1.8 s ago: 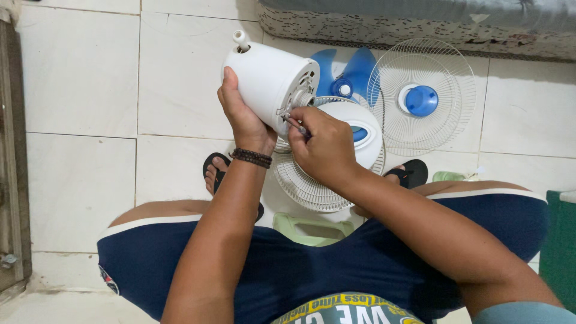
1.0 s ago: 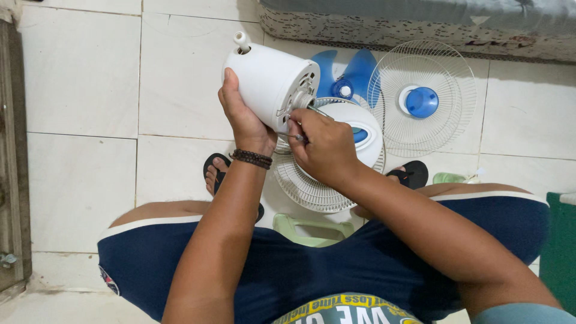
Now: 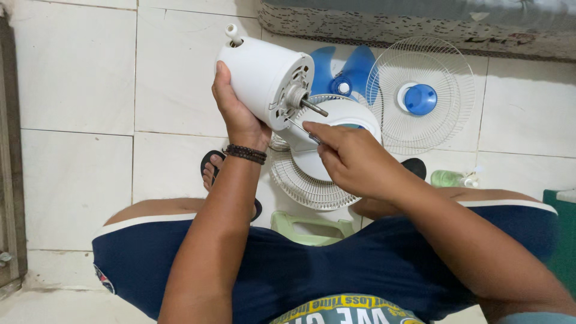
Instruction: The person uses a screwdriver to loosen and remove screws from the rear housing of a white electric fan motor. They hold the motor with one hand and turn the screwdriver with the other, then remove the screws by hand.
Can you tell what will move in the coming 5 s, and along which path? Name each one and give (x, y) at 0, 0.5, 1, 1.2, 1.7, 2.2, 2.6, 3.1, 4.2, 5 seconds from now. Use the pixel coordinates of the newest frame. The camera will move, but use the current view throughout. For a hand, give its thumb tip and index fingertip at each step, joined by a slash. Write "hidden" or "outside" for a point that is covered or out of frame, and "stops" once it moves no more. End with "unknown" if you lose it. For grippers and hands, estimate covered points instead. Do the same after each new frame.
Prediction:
small purple-handled screwdriver: (312, 137) (312, 132) (311, 133) (311, 133) (313, 132) (316, 132) (310, 125) (308, 128) (302, 124) (298, 121)
right hand: (323, 146)/(303, 120) (321, 143)/(299, 118) (322, 141)/(299, 120) (324, 142)/(299, 124) (323, 137)/(302, 125) (321, 139)/(311, 126) (317, 139)/(315, 123) (322, 143)/(324, 133) (315, 139)/(311, 128) (316, 142)/(305, 124)

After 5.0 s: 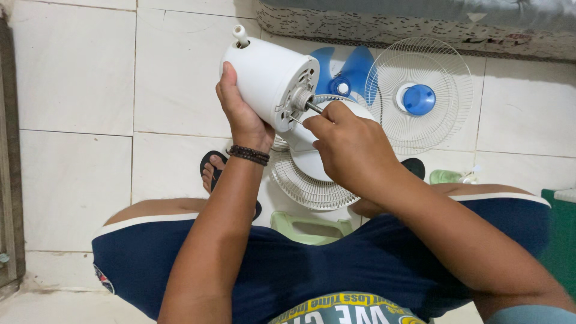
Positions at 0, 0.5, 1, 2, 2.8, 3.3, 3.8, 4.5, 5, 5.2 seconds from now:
white fan motor housing: (270, 82) (270, 83) (273, 83) (274, 85) (276, 88) (278, 90) stops
small purple-handled screwdriver: (299, 121) (307, 130) (315, 138) (314, 129) (315, 151) (306, 148) (307, 146) (304, 148) (306, 152) (308, 149)
right hand: (317, 143)/(307, 125) (319, 146)/(303, 121) (312, 151)/(294, 117) (317, 146)/(309, 128) (297, 141)/(300, 132) (291, 129)/(293, 125) (291, 129)/(293, 122) (291, 129)/(295, 123) stops

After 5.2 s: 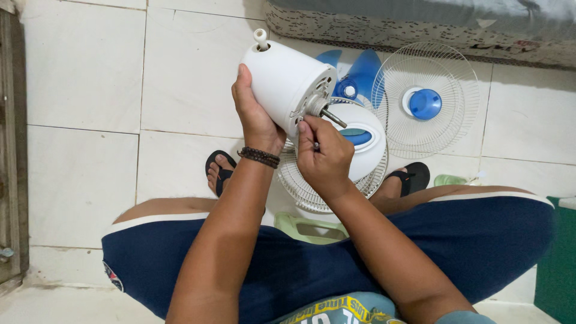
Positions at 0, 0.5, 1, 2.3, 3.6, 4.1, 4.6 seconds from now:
left hand: (237, 68)/(265, 67) (237, 68)/(267, 68) (236, 69)/(264, 66) (235, 71)/(256, 70) stops

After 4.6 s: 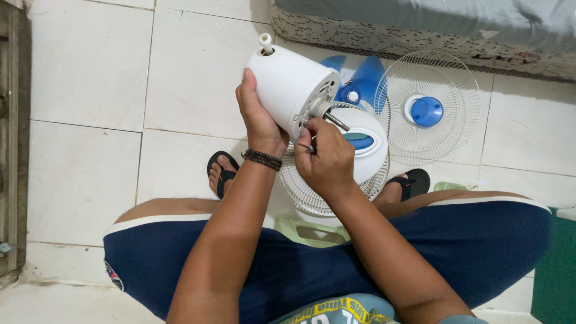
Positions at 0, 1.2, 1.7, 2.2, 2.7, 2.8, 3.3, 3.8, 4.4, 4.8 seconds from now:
white fan motor housing: (292, 93) (273, 81) (268, 84) (259, 97) (260, 97) (261, 96) (261, 90) (274, 79) (300, 85) (302, 85)
small purple-handled screwdriver: (310, 148) (360, 85) (325, 90) (297, 88) (286, 99) (290, 91) (321, 86) (341, 94) (366, 123) (366, 126)
left hand: (242, 73)/(261, 74) (223, 61)/(256, 52) (218, 64)/(248, 56) (208, 77)/(235, 69) (209, 80)/(235, 71) (209, 78)/(235, 69) (212, 74)/(239, 64) (226, 59)/(256, 51) (256, 61)/(277, 62) (261, 65)/(273, 68)
right hand: (304, 130)/(308, 125) (340, 80)/(341, 83) (310, 97)/(311, 95) (299, 95)/(298, 95) (295, 98)/(291, 99) (293, 97)/(292, 94) (316, 94)/(314, 88) (331, 97)/(329, 82) (338, 133)/(338, 123) (342, 131)/(343, 130)

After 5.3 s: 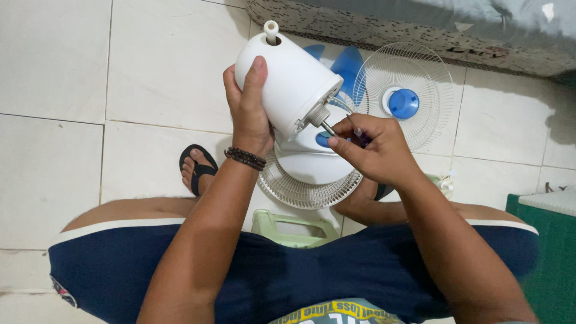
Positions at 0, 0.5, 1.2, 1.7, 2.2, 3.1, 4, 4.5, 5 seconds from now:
white fan motor housing: (287, 86) (290, 90) (292, 92) (279, 93) (277, 93) (279, 90) (284, 93) (286, 96) (292, 96)
small purple-handled screwdriver: (358, 133) (366, 92) (354, 90) (364, 98) (360, 95) (354, 119) (350, 119) (349, 121) (354, 128)
left hand: (257, 62)/(252, 60) (263, 65)/(261, 61) (261, 69)/(268, 62) (242, 73)/(270, 63) (236, 74)/(268, 64) (243, 58)/(275, 50) (253, 73)/(270, 55) (257, 77)/(268, 55) (263, 78)/(272, 55)
right hand: (330, 144)/(332, 140) (321, 114)/(336, 85) (319, 124)/(341, 95) (324, 119)/(331, 104) (322, 119)/(329, 104) (385, 137)/(365, 109) (374, 147)/(372, 109) (361, 165)/(374, 112) (383, 178)/(369, 127)

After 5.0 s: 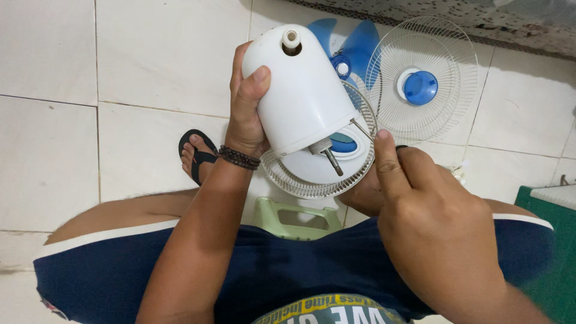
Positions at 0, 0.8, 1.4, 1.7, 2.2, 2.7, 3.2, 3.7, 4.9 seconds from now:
small purple-handled screwdriver: (366, 133) (364, 130) (378, 135) (378, 130) (393, 129) (384, 124) (355, 118) hidden (375, 121)
left hand: (264, 73)/(275, 42) (264, 70)/(272, 43) (272, 79)/(277, 45) (272, 79)/(279, 47) (258, 76)/(271, 43) (247, 64)/(269, 40) (239, 56)/(276, 61) (290, 85)/(262, 33) (281, 56)/(276, 48)
right hand: (396, 191)/(383, 134) (378, 175)/(375, 135) (386, 151)/(367, 122) (378, 139)/(367, 124) (371, 125)/(364, 111) (347, 120)/(350, 113) (320, 140)/(344, 122) (336, 138)/(353, 121) (337, 120)/(342, 105)

